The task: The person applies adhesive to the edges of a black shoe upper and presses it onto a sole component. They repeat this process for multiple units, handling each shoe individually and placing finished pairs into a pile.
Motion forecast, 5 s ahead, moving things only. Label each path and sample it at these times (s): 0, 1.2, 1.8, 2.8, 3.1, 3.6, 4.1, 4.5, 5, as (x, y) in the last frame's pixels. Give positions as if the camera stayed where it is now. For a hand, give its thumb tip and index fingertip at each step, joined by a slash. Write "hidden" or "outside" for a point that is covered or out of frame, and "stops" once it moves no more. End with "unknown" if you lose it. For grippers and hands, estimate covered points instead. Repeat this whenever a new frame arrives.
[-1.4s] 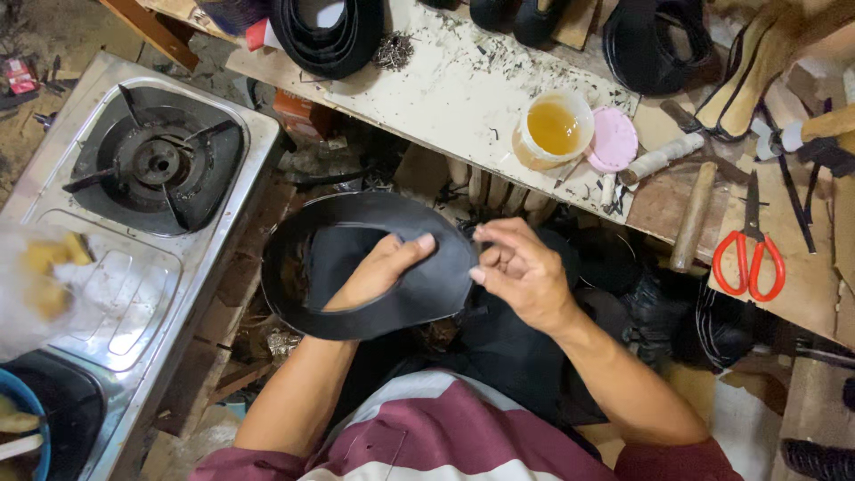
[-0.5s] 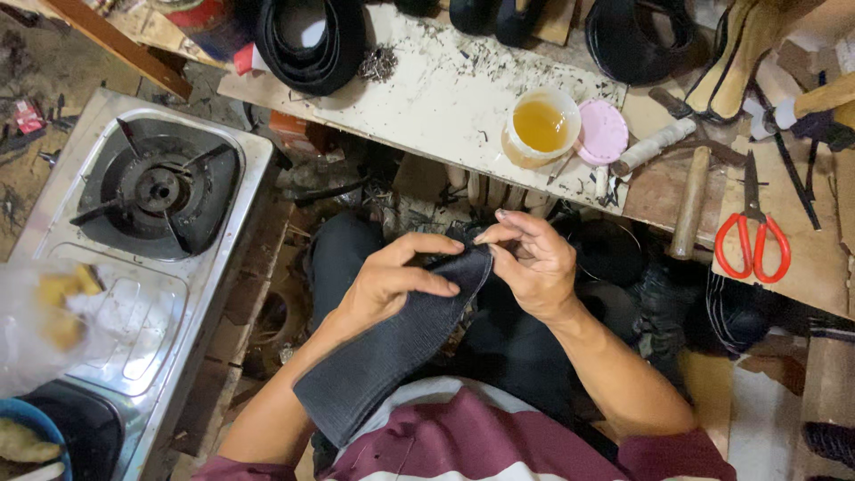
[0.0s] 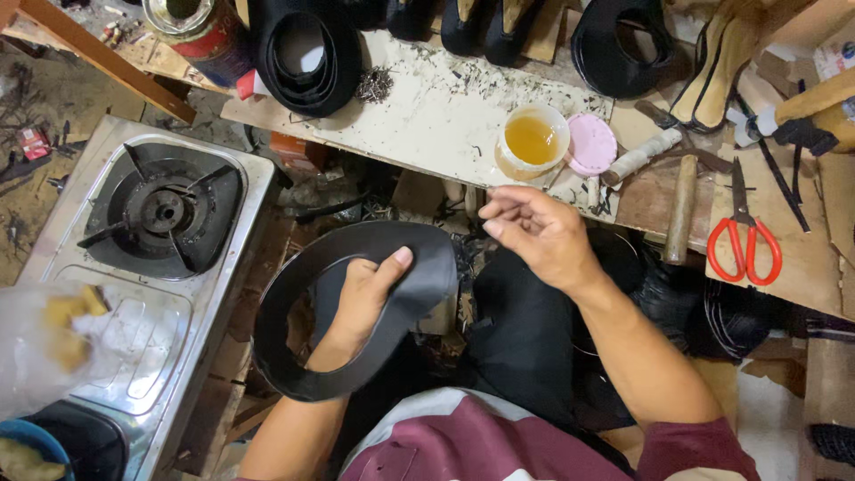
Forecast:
black shoe upper: (361, 307) (361, 312) (373, 299) (363, 301) (389, 291) (401, 287) (410, 283) (417, 290) (417, 283)
left hand: (403, 257)/(420, 269) (404, 267)/(421, 272) (427, 272)/(442, 279) (406, 254)/(422, 268) (388, 238)/(373, 218) (411, 250)/(411, 250) (415, 244)/(414, 255) (434, 264)/(442, 282) (430, 245)/(430, 275)
right hand: (492, 232)/(489, 197) (513, 175)/(532, 134) (484, 285)/(457, 264) (482, 288)/(457, 277) (528, 196)/(523, 173) (469, 277)/(459, 240) (476, 287)/(461, 265) (476, 284)/(458, 262) (472, 299)/(461, 271)

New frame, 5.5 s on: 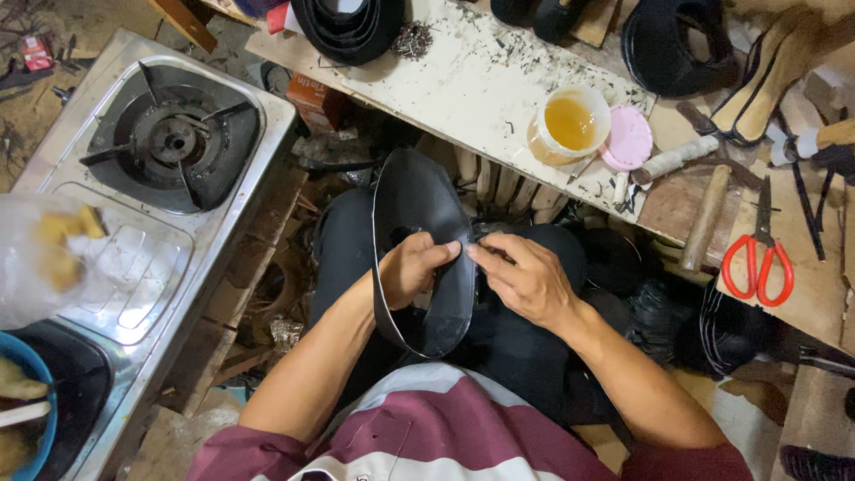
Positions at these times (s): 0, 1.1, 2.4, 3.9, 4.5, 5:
black shoe upper: (422, 254) (395, 237) (590, 443) (581, 424) (608, 435) hidden
left hand: (454, 246)/(432, 278) (430, 226)/(436, 260) (375, 247)/(369, 237) (395, 255)/(391, 245) (412, 261)/(402, 249) (427, 245)/(421, 241)
right hand: (489, 274)/(472, 251) (484, 317)/(487, 288) (536, 432)/(589, 473) (580, 431)/(606, 453) (568, 342)/(593, 322) (494, 307)/(508, 270)

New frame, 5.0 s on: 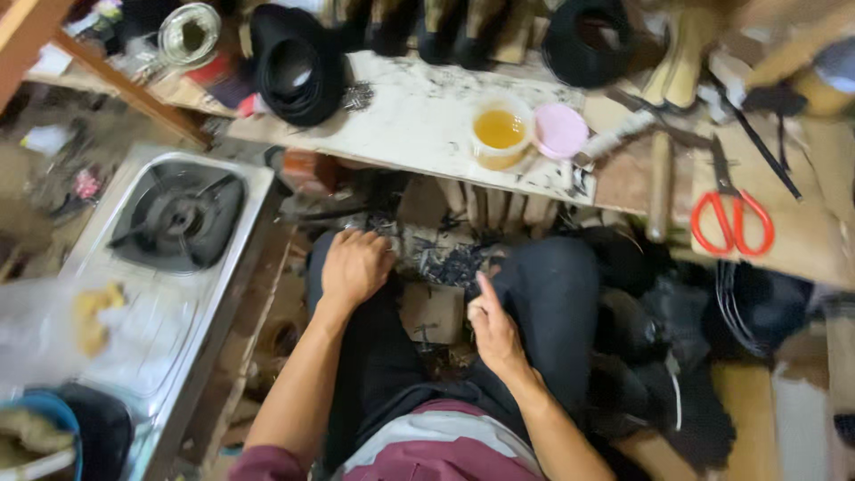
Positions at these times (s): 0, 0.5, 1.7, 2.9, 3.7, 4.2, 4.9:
black shoe upper: hidden hidden (292, 117) (397, 292) (374, 294) (382, 293) (361, 258)
left hand: (395, 251)/(389, 250) (332, 152)/(312, 112) (327, 193)/(339, 182) (424, 263)/(419, 233) (420, 265)/(407, 263) (410, 266)/(416, 228) (397, 252)/(412, 227)
right hand: (466, 297)/(473, 259) (443, 266)/(448, 235) (415, 260)/(424, 240) (454, 242)/(462, 213) (456, 245)/(459, 213) (436, 261)/(440, 228) (480, 156)/(499, 152)

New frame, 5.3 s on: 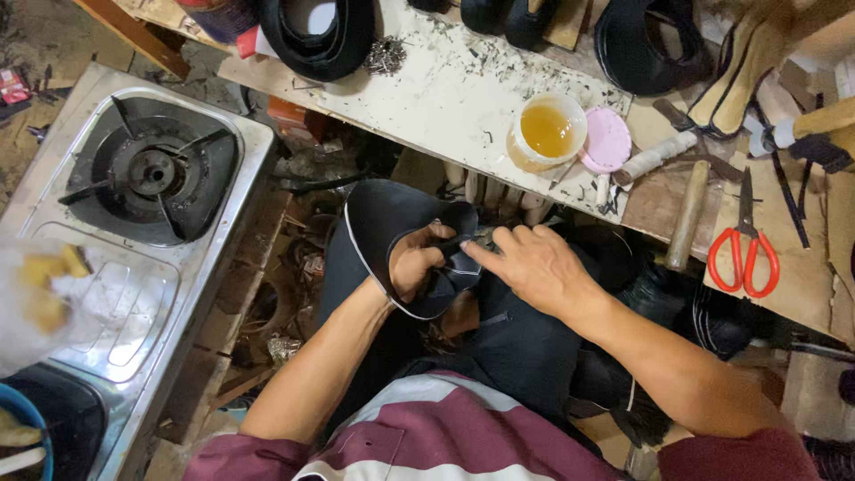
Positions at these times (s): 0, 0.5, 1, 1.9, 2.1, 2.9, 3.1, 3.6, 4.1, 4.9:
black shoe upper: (407, 246) (420, 255) (417, 245) (382, 271) (390, 284) (388, 293) (363, 290) (377, 287) (381, 287) (394, 291)
left hand: (442, 260)/(461, 234) (440, 266)/(460, 242) (439, 260)/(462, 240) (415, 235)/(431, 207) (432, 237)/(450, 214) (434, 240)/(440, 236) (417, 234)/(427, 223) (426, 239)/(439, 224) (430, 229)/(439, 211) (442, 246)/(448, 232)
right hand: (505, 264)/(466, 245) (496, 287)/(459, 274) (496, 285)/(458, 268) (512, 220)/(517, 210) (483, 266)/(460, 240) (488, 291)/(464, 277) (533, 187)/(541, 157) (530, 167)/(556, 127) (495, 252)/(491, 227) (487, 279)/(467, 261)

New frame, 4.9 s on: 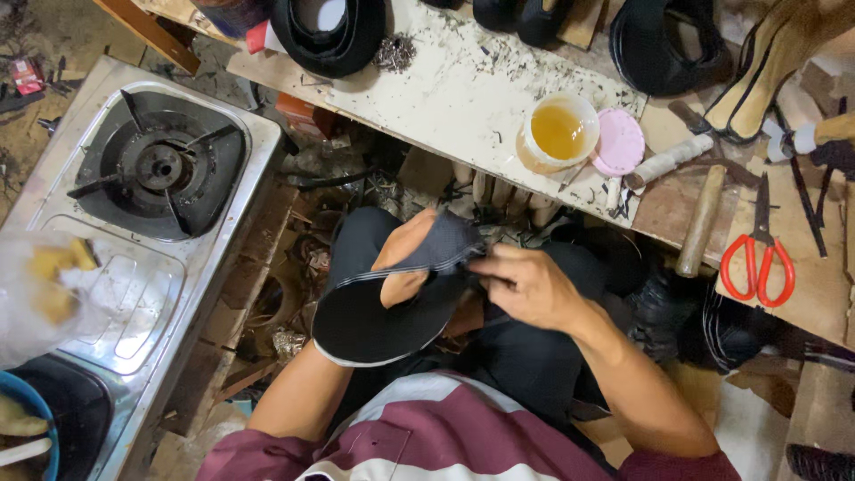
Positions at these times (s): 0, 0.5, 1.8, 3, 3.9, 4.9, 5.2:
black shoe upper: (394, 294) (407, 313) (441, 300) (403, 295) (392, 255) (433, 287) (443, 279)
left hand: (445, 248)/(451, 235) (433, 245)/(441, 234) (456, 260)/(456, 245) (448, 255)/(461, 258) (440, 237)/(452, 238) (448, 238)/(463, 230) (441, 228)/(455, 226)
right hand: (489, 283)/(470, 264) (502, 303)/(476, 274) (472, 258)/(482, 217) (529, 212)/(540, 185) (476, 282)/(465, 253) (495, 279)/(472, 259) (497, 279)/(467, 261)

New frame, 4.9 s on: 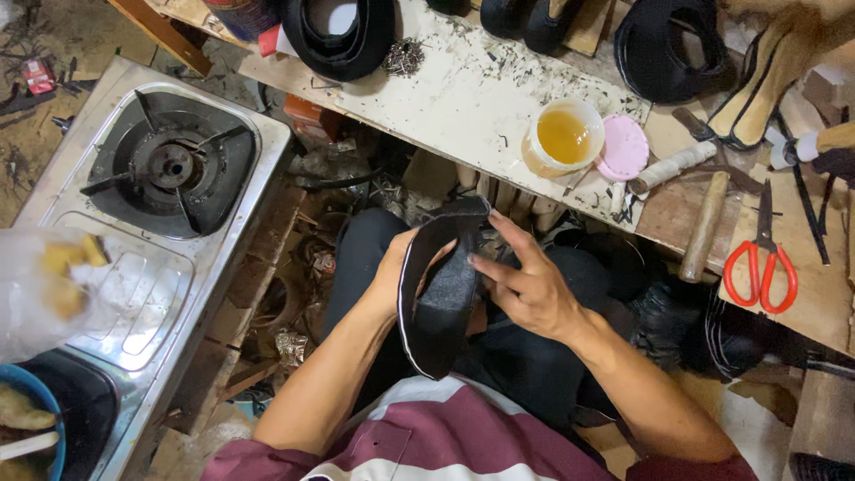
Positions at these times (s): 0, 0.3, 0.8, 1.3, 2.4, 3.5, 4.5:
black shoe upper: (438, 287) (448, 280) (347, 261) (428, 294) (413, 251) (434, 291) (430, 279)
left hand: (453, 239)/(468, 232) (446, 230)/(460, 228) (426, 233)/(431, 242) (448, 232)/(459, 239) (393, 198)/(407, 183) (443, 220)/(453, 219) (454, 228)/(462, 220)
right hand: (499, 281)/(477, 260) (501, 280)/(472, 262) (553, 177)/(567, 158) (484, 274)/(468, 242) (549, 176)/(567, 138) (510, 257)/(479, 242) (507, 262)/(481, 242)

